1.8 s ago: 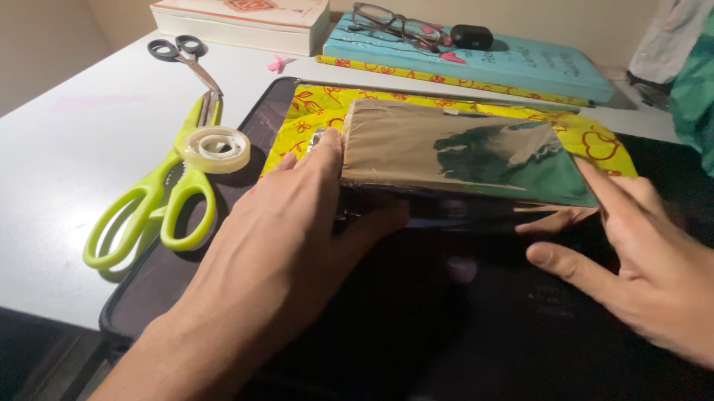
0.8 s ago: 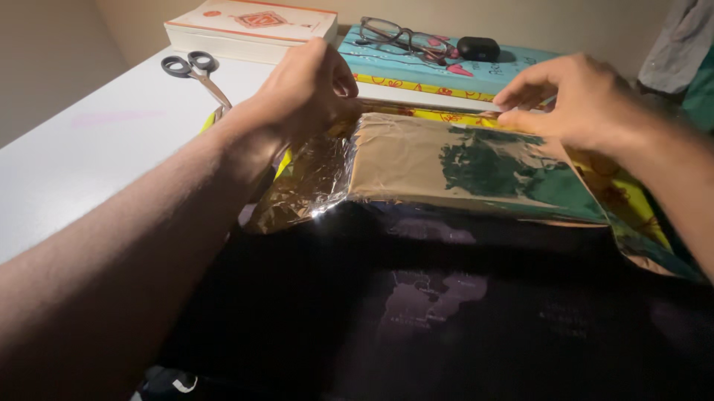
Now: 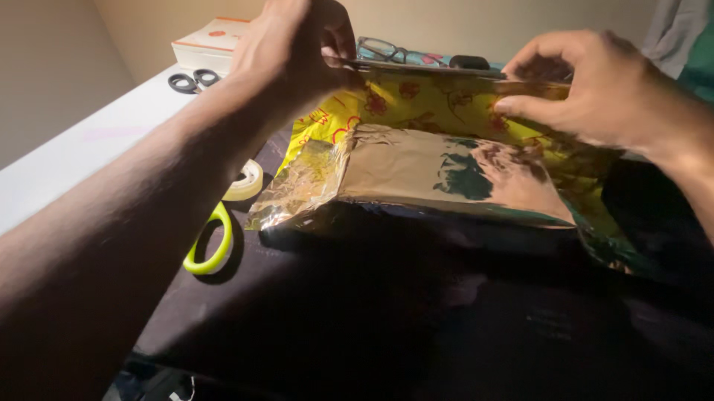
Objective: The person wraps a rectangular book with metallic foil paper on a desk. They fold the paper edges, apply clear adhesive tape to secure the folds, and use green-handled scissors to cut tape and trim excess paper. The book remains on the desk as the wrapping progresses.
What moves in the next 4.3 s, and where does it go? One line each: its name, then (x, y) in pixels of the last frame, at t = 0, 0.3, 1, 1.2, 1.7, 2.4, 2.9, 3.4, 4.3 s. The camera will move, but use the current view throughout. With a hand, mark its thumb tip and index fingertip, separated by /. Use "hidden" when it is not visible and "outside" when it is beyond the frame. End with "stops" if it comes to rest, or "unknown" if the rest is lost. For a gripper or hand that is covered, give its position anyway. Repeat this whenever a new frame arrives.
book wrapped in metallic foil paper: (446, 173) (455, 170) (456, 224) (454, 220) (454, 222) (444, 225) (447, 225) (444, 220) (446, 217)
left hand: (358, 83)/(342, 57) (347, 53)/(334, 39) (333, 181)/(331, 158) (323, 206)/(321, 180) (273, 142)/(289, 124) (322, 251)/(327, 169) (354, 296)/(351, 220) (342, 227)/(343, 216) (392, 291)/(366, 171)
right hand: (511, 115)/(517, 86) (561, 96)/(569, 74) (560, 251)/(571, 208) (539, 266)/(550, 227) (553, 252)/(558, 229) (565, 252)/(557, 232) (583, 268)/(566, 236) (566, 261)/(539, 241) (541, 273)/(557, 214)

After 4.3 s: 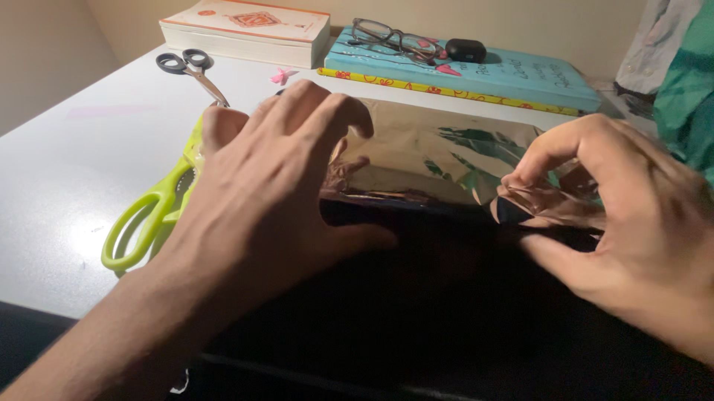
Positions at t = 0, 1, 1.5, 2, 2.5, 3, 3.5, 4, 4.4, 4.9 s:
book wrapped in metallic foil paper: (433, 165) (432, 162) (434, 163) (431, 162) (433, 162) (435, 162) (438, 162) (448, 156) (449, 114) (448, 127)
left hand: (382, 245)/(356, 127) (361, 218)/(363, 182) (342, 226)/(364, 212) (337, 260)/(338, 247) (348, 206)/(322, 151) (334, 201)/(296, 167) (344, 219)/(318, 184) (361, 206)/(337, 169) (348, 153)/(310, 121) (341, 64)/(260, 111)
right hand: (519, 225)/(534, 168) (530, 235)/(522, 212) (495, 229)/(532, 186) (498, 247)/(524, 175) (496, 233)/(508, 117) (510, 238)/(562, 141) (513, 240)/(554, 167) (527, 220)/(560, 142) (551, 175)/(609, 74) (554, 89)/(546, 78)

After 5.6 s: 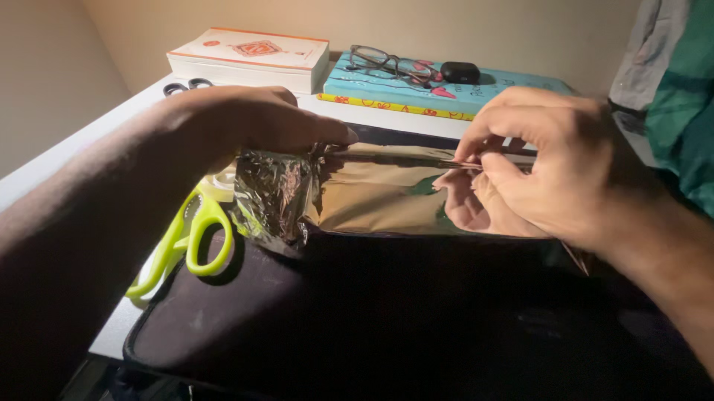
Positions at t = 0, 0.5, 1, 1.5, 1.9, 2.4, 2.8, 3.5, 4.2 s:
book wrapped in metallic foil paper: (430, 195) (427, 194) (426, 194) (427, 199) (428, 198) (427, 202) (422, 208) (423, 199) (416, 192)
left hand: (347, 139)/(326, 165) (358, 139)/(354, 124) (361, 130)/(359, 123) (363, 150)/(354, 117) (363, 136)/(362, 123) (354, 153)/(351, 151) (357, 198)/(350, 197) (358, 236)/(321, 185) (359, 228)/(319, 181)
right hand: (488, 144)/(472, 147) (459, 169)/(470, 156) (464, 152)/(471, 141) (459, 162)/(477, 144) (459, 173)/(478, 140) (479, 180)/(482, 159) (486, 199)/(484, 172) (464, 257)/(482, 192) (536, 192)/(534, 171)

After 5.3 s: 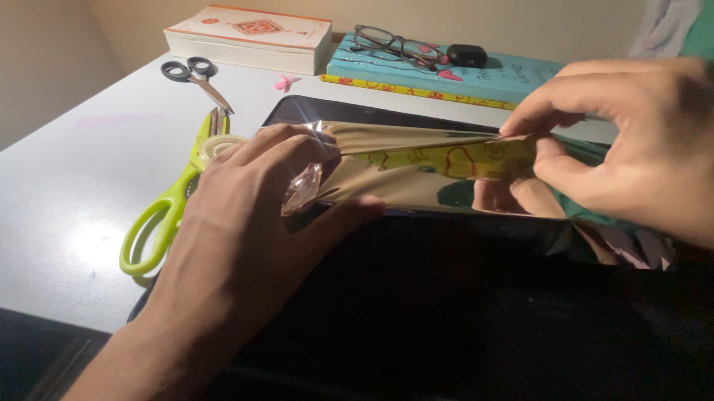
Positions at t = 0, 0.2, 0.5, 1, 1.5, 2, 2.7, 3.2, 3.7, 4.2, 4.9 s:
book wrapped in metallic foil paper: (433, 177) (435, 175) (437, 175) (433, 175) (430, 175) (431, 166) (425, 153) (427, 153) (424, 159) (435, 165) (380, 169)
small black-handled scissors: (200, 80) (200, 80) (200, 80) (200, 80) (200, 80) (200, 80) (188, 66) (174, 48) (434, 50) (430, 127) (380, 170)
left hand: (371, 210)/(334, 159) (364, 211)/(329, 159) (371, 209)/(335, 134) (368, 213)/(349, 157) (374, 210)/(355, 161) (227, 75)/(226, 58) (202, 90)/(183, 76) (171, 71)/(143, 58) (373, 89)/(381, 79) (412, 142)/(396, 144) (175, 163)/(110, 150)
right hand: (537, 141)/(514, 125) (537, 143)/(526, 118) (569, 152)/(539, 139) (541, 157)/(525, 156) (438, 247)/(434, 163) (437, 242)/(427, 158) (431, 234)/(423, 143) (435, 234)/(426, 148) (420, 227)/(433, 156) (427, 225)/(448, 137) (436, 224)/(434, 156)

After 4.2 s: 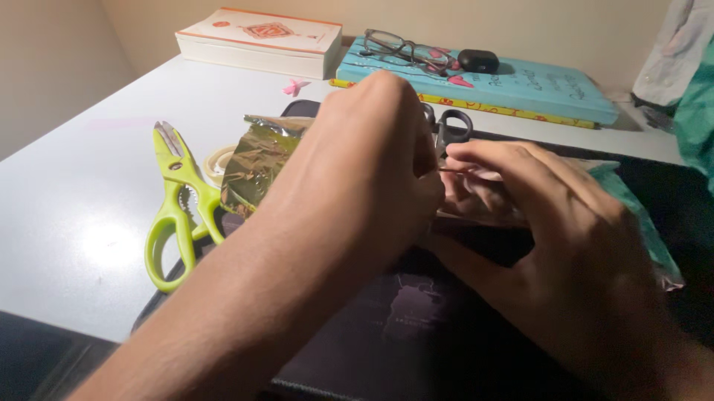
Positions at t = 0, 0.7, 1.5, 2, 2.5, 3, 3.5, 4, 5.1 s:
book wrapped in metallic foil paper: (444, 187) (388, 189) (332, 206) stops
small black-handled scissors: (440, 150) (388, 191) stops
roll of clear adhesive tape: (223, 165) (223, 165) (203, 168) (258, 176) (319, 170) (330, 180) (319, 197) (330, 186) (311, 201)
left hand: (421, 161)/(404, 161) (184, 175)/(121, 161) (195, 191)/(208, 171) (185, 204)/(262, 197) (261, 217)/(291, 170) (276, 196)/(309, 173) (277, 206)/(310, 173) (301, 217)/(313, 181) (287, 212)/(302, 179)
right hand: (434, 244)/(458, 156) (443, 243)/(443, 175) (351, 166)/(340, 148) (332, 160)/(301, 129) (378, 162)/(369, 127) (367, 174)/(350, 130) (370, 185)/(346, 145) (357, 182)/(342, 136) (352, 191)/(340, 150)

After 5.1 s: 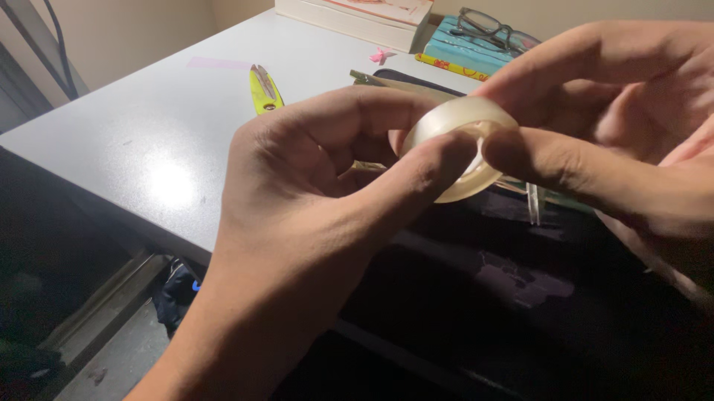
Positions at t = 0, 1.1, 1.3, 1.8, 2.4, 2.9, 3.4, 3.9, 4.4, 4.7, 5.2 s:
roll of clear adhesive tape: (461, 149) (429, 200) (431, 209) (425, 202) (433, 226) (423, 195) (451, 131) (444, 119) (456, 127) (451, 127) (460, 153)
left hand: (458, 150)/(460, 124) (420, 176)/(444, 174) (418, 190)/(440, 183) (419, 172)/(443, 162) (439, 210)/(465, 183) (428, 176)/(443, 122) (474, 169)/(465, 155) (469, 149)/(437, 125) (485, 151)/(436, 141) (482, 134)/(433, 149) (482, 173)/(417, 225)
right hand: (498, 149)/(488, 105) (480, 215)/(457, 151) (478, 218)/(453, 159) (477, 214)/(475, 190) (496, 187)/(487, 180) (535, 96)/(517, 113) (508, 86)/(504, 89) (460, 103)/(467, 105) (461, 119)/(470, 99) (481, 127)/(470, 126) (444, 124)/(454, 121)

